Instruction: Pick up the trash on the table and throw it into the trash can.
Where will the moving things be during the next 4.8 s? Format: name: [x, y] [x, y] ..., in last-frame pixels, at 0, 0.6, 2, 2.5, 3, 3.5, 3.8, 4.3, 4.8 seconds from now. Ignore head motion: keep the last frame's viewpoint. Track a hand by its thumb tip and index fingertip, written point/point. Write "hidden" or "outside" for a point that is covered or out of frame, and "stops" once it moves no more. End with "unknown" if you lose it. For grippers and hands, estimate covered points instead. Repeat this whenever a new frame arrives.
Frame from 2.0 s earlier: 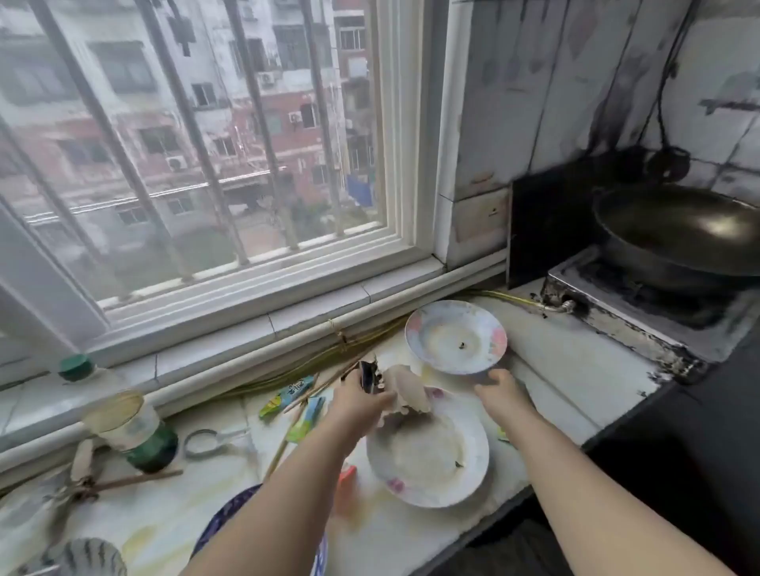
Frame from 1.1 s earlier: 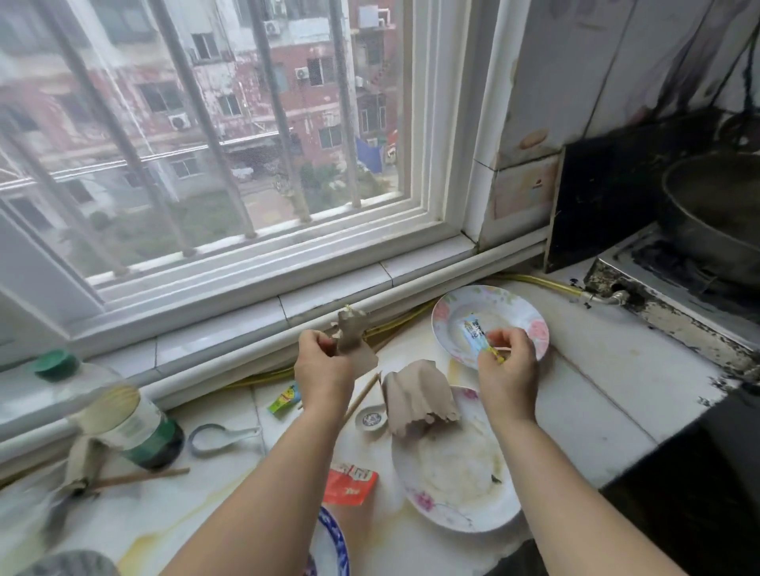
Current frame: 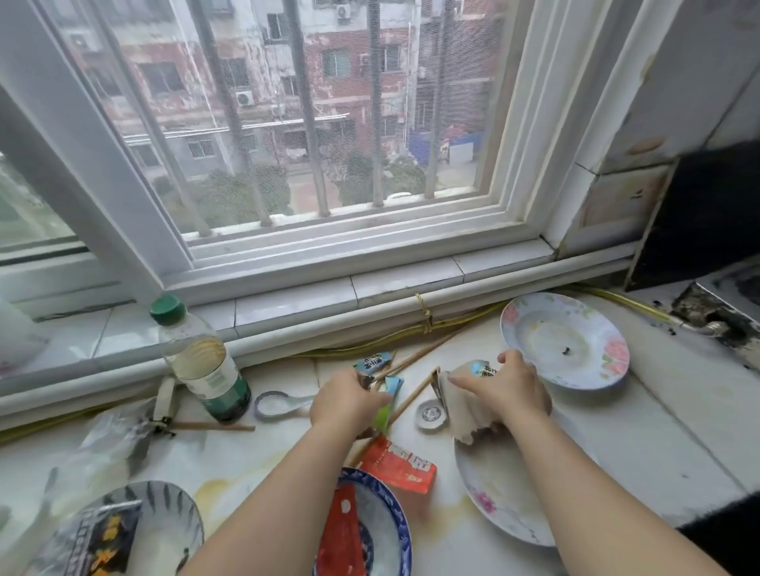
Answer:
black printed cardboard scrap: [363, 381] [348, 344] [286, 389] [311, 512] [307, 497] [197, 524] [82, 568] outside outside
torn brown cardboard piece: [465, 401] [455, 359] [393, 457] [384, 432] [374, 405] [363, 374] [244, 424] [99, 516] [178, 459]
blue and green sachet: [483, 369] [465, 333] [389, 439] [392, 432] [381, 452] [377, 378] [246, 432] [89, 517] [157, 458]
blue and green sachet: [387, 401] [353, 341] [288, 375] [319, 497] [315, 477] [204, 501] [93, 544] outside [74, 442]
blue and green sachet: [373, 363] [373, 363] [305, 371] [341, 501] [345, 489] [230, 495] [112, 532] outside [72, 450]
long red wrapper: [341, 531] [341, 531] [341, 531] [347, 540] [308, 527] [268, 513] [193, 537] outside [146, 477]
square orange-red packet: [399, 464] [399, 464] [413, 491] [402, 479] [407, 497] [356, 425] [232, 497] outside [125, 540]
black and silver snack wrapper: [104, 540] [104, 540] [104, 540] [104, 540] [104, 540] [104, 540] [104, 540] outside [236, 529]
clear plastic bag with red logo: [83, 469] [83, 469] [83, 469] [83, 469] [83, 469] [83, 469] [83, 469] [83, 469] [164, 535]
left hand: [388, 392]/[365, 391] [341, 362]/[351, 350] [293, 402]/[288, 380] [342, 518]/[332, 528] [309, 518]/[313, 510] [228, 530]/[224, 523] [126, 553]/[77, 546] outside [74, 468]/[78, 450]
right hand: [452, 371]/[499, 358] [457, 350]/[458, 345] [402, 481]/[393, 439] [395, 441]/[402, 420] [390, 458]/[392, 441] [363, 400]/[363, 398] [230, 477]/[225, 460] outside/[75, 555] [140, 511]/[144, 487]

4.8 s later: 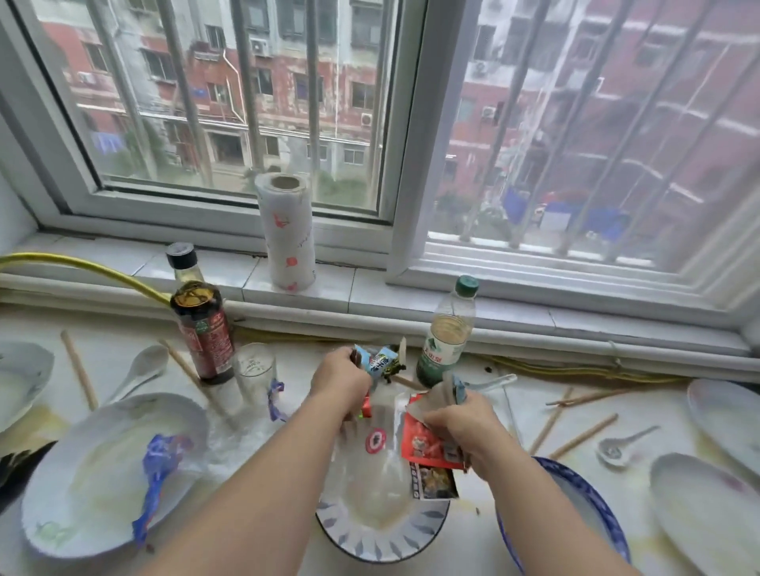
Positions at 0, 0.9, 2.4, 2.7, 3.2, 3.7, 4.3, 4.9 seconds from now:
black printed cardboard scrap: [228, 384] [211, 310] [115, 535] outside hidden hidden hidden hidden
torn brown cardboard piece: [435, 400] [336, 367] [247, 369] [168, 464] hidden hidden hidden hidden
blue and green sachet: [458, 391] [358, 353] [275, 340] [216, 406] hidden hidden hidden hidden
blue and green sachet: [361, 357] [222, 297] [79, 469] outside hidden hidden hidden hidden
blue and green sachet: [381, 362] [248, 279] [113, 431] [16, 573] hidden hidden hidden hidden
long red wrapper: [366, 406] [272, 332] [157, 485] hidden hidden hidden hidden hidden
square orange-red packet: [427, 441] [344, 413] [248, 411] [141, 512] hidden hidden hidden hidden
black and silver snack wrapper: [432, 477] [375, 437] [291, 435] [189, 526] hidden hidden hidden hidden
clear plastic bag with red logo: [375, 457] [334, 456] [238, 460] outside outside hidden hidden hidden
crinkled clear wrapper with blue end: [247, 428] [265, 451] [181, 454] outside hidden hidden hidden hidden
left hand: [366, 376]/[367, 364] [259, 299]/[250, 298] [149, 452]/[142, 456] [91, 575]/outside unknown
right hand: [427, 425]/[429, 409] [322, 400]/[328, 383] [223, 402]/[231, 388] [105, 482]/[115, 513] unknown

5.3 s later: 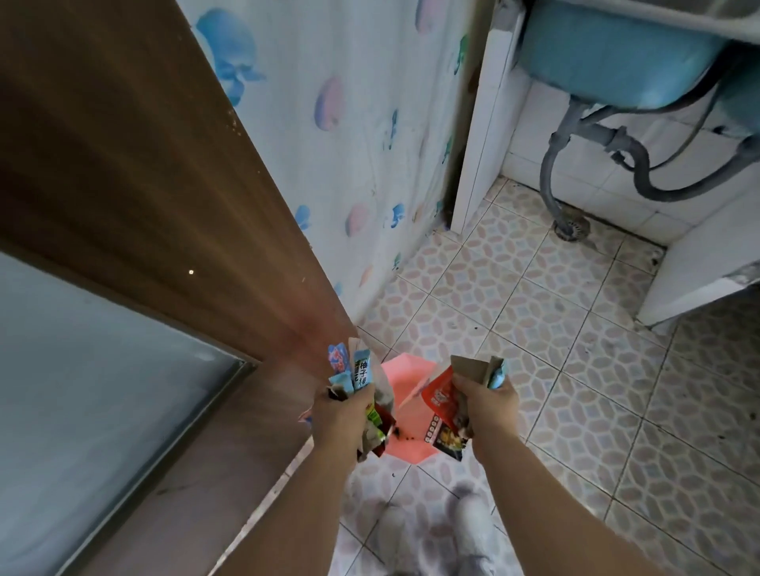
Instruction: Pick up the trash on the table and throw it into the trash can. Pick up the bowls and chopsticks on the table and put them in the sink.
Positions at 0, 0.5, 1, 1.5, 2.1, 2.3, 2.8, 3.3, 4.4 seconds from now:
black printed cardboard scrap: [369, 438] [398, 430] hidden hidden hidden hidden hidden hidden hidden
torn brown cardboard piece: [471, 372] [439, 388] hidden hidden hidden hidden hidden hidden hidden
blue and green sachet: [498, 378] [456, 388] hidden hidden hidden hidden hidden hidden hidden
blue and green sachet: [341, 382] [377, 394] hidden hidden hidden hidden hidden hidden hidden
blue and green sachet: [361, 368] [394, 384] hidden hidden hidden hidden hidden hidden hidden
long red wrapper: [384, 425] [409, 431] hidden hidden hidden hidden hidden hidden hidden
square orange-red packet: [442, 397] [422, 408] hidden hidden hidden hidden hidden hidden hidden
crinkled clear wrapper with blue end: [338, 357] [370, 384] [361, 428] [392, 418] [392, 418] [392, 418] hidden hidden hidden
left hand: [367, 383]/[349, 391] [406, 398]/[391, 401] [407, 378]/[400, 382] [401, 383]/[428, 386] [424, 322]/[430, 344] [506, 311]/[498, 319] outside unknown
right hand: [456, 379]/[465, 373] [435, 394]/[443, 391] [419, 397]/[434, 393] [432, 392]/[436, 392] [505, 381]/[510, 378] [586, 382]/[583, 368] outside unknown

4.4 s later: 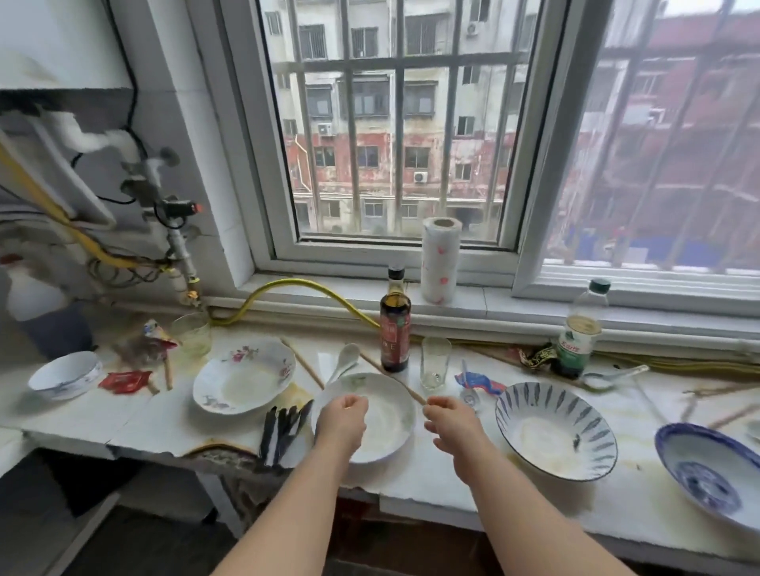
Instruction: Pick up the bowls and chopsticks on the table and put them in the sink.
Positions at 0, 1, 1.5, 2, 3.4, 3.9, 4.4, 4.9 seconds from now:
blue and pink wrapper: [480, 382] [476, 376] [502, 383] [502, 380] [451, 299] [338, 288] [274, 392] [276, 382]
black and yellow cardboard scrap: [538, 356] [538, 356] [544, 351] [528, 322] [505, 272] [358, 250] [285, 337] [303, 346]
black jagged torn packaging: [283, 432] [283, 432] [283, 432] [283, 432] [283, 432] [283, 432] [292, 431] [293, 416]
left hand: [361, 399]/[367, 406] [462, 355]/[467, 363] [498, 353]/[500, 352] [493, 369]/[487, 365] [465, 299]/[472, 311] [356, 288]/[360, 306] [283, 403]/[267, 407] [273, 393]/[274, 390]
right hand: [425, 410]/[422, 404] [489, 380]/[486, 370] [517, 365]/[517, 361] [527, 325]/[530, 309] [493, 269]/[495, 265] [342, 246]/[346, 245] [281, 343]/[281, 343] [296, 349]/[299, 350]

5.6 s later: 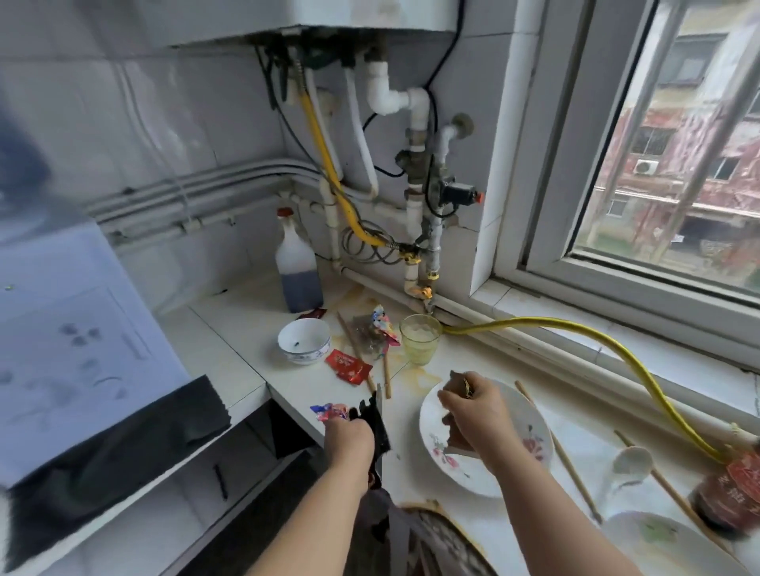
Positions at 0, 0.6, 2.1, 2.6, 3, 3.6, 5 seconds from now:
blue and pink wrapper: [331, 412] [236, 372] [359, 359] [298, 289] [279, 286] [299, 305] [256, 279]
black and yellow cardboard scrap: [458, 410] [351, 380] [370, 309] [368, 300] [367, 331] [368, 318] [357, 313]
black jagged torn packaging: [374, 437] [274, 401] [349, 393] [312, 326] [284, 323] [294, 341] [265, 320]
red sauce packet: [348, 367] [348, 367] hidden [308, 298] hidden hidden [267, 285]
small dark red sachet: [312, 315] [312, 315] [312, 315] [312, 315] [312, 315] [311, 316] [265, 328]
clear wrapper with colorful print: [376, 330] [376, 330] [366, 323] [366, 337] [368, 363] [367, 353] [360, 353]
left hand: [351, 427]/[346, 416] [271, 356]/[267, 381] [350, 356]/[356, 346] [309, 295]/[304, 296] [290, 296]/[288, 299] [295, 318]/[295, 318] [265, 295]/[266, 292]
right hand: [441, 393]/[444, 392] [340, 376]/[342, 372] [362, 312]/[363, 311] [360, 298]/[366, 304] [360, 322]/[369, 326] [367, 300]/[382, 288] [352, 311]/[358, 297]

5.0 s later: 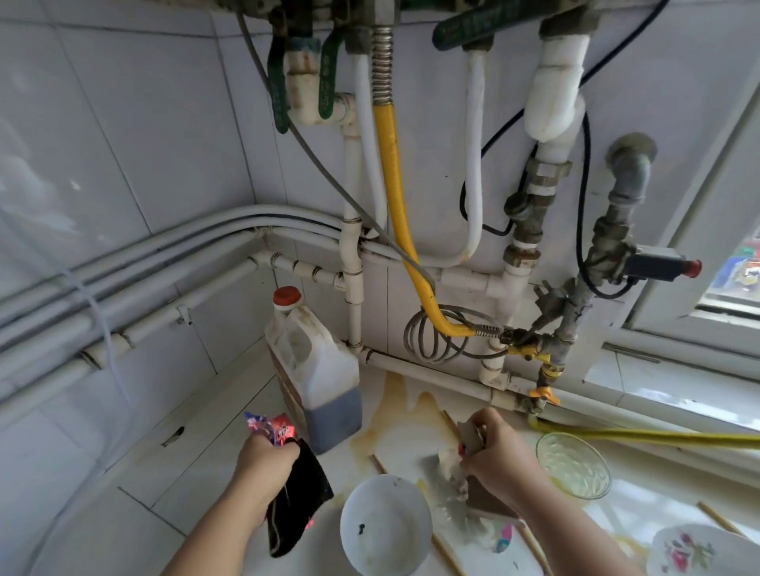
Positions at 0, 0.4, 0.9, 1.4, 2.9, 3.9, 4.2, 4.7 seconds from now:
blue and pink wrapper: [268, 428] [433, 406] [454, 428] [400, 395] hidden hidden hidden hidden
black and yellow cardboard scrap: [477, 463] [542, 475] [627, 516] [610, 518] hidden hidden hidden hidden
black jagged torn packaging: [297, 496] [448, 480] [473, 497] [448, 454] hidden hidden hidden hidden
red sauce packet: [284, 428] [446, 410] [428, 402] [410, 393] hidden hidden hidden hidden
small dark red sachet: [310, 523] [356, 511] [414, 496] [473, 481] hidden hidden hidden hidden
clear wrapper with colorful print: [475, 517] [534, 535] [580, 533] [596, 569] hidden hidden hidden hidden
left hand: [290, 453]/[291, 448] [446, 423]/[442, 422] [447, 446]/[446, 444] [423, 410]/[418, 414] unknown
right hand: [469, 462]/[466, 431] [521, 459]/[515, 431] [599, 511]/[598, 482] [584, 502]/[585, 474] unknown

